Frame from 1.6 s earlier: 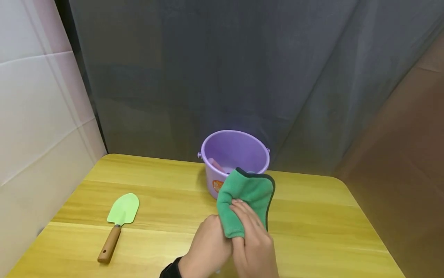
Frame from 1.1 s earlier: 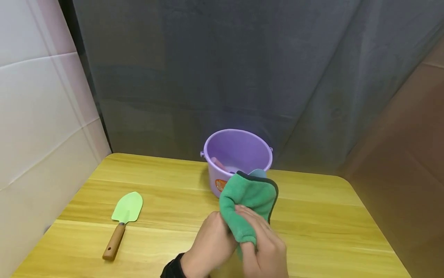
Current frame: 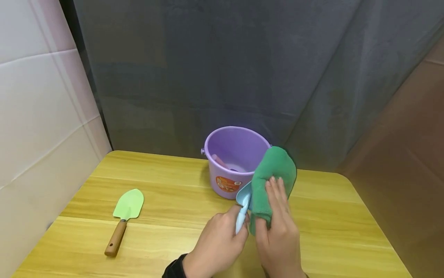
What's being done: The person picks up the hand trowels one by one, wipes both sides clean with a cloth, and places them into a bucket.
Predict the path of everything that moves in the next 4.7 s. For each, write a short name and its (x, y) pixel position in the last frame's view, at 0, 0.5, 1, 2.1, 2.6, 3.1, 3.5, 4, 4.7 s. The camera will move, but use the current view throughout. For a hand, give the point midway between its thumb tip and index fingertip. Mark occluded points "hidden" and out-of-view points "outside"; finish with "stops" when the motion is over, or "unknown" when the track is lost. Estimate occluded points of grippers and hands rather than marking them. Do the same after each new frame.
green cloth with dark trim: (273, 179) (292, 203) (288, 186) (243, 204) (245, 205) (263, 192) (278, 190) (267, 190) (233, 202)
light blue plastic trowel: (245, 201) (255, 207) (262, 211) (233, 186) (239, 192) (261, 215) (265, 218) (261, 214) (252, 207)
left hand: (251, 223) (256, 227) (259, 237) (238, 212) (243, 217) (259, 242) (261, 245) (260, 240) (251, 233)
right hand: (271, 196) (310, 193) (317, 189) (254, 212) (263, 198) (297, 189) (308, 192) (298, 183) (264, 199)

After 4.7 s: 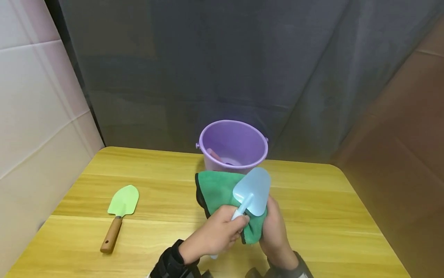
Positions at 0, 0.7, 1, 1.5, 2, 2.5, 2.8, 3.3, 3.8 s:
green cloth with dark trim: (229, 197) (237, 198) (252, 193) (275, 184) (251, 191) (234, 203) (234, 204) (244, 201) (285, 186)
light blue plastic trowel: (248, 201) (246, 200) (247, 202) (256, 209) (247, 203) (242, 199) (241, 198) (244, 201) (244, 195)
left hand: (247, 226) (249, 226) (247, 226) (252, 233) (245, 226) (239, 226) (236, 226) (239, 225) (245, 214)
right hand: (260, 192) (263, 184) (277, 178) (303, 184) (278, 187) (261, 212) (260, 217) (271, 191) (314, 180)

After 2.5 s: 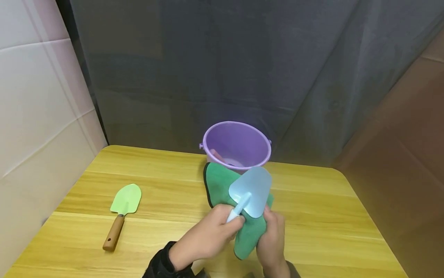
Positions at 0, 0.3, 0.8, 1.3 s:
green cloth with dark trim: (237, 204) (237, 205) (247, 202) (289, 188)
left hand: (242, 226) (239, 227) (242, 225) (248, 215)
right hand: (264, 213) (263, 218) (274, 193) (318, 182)

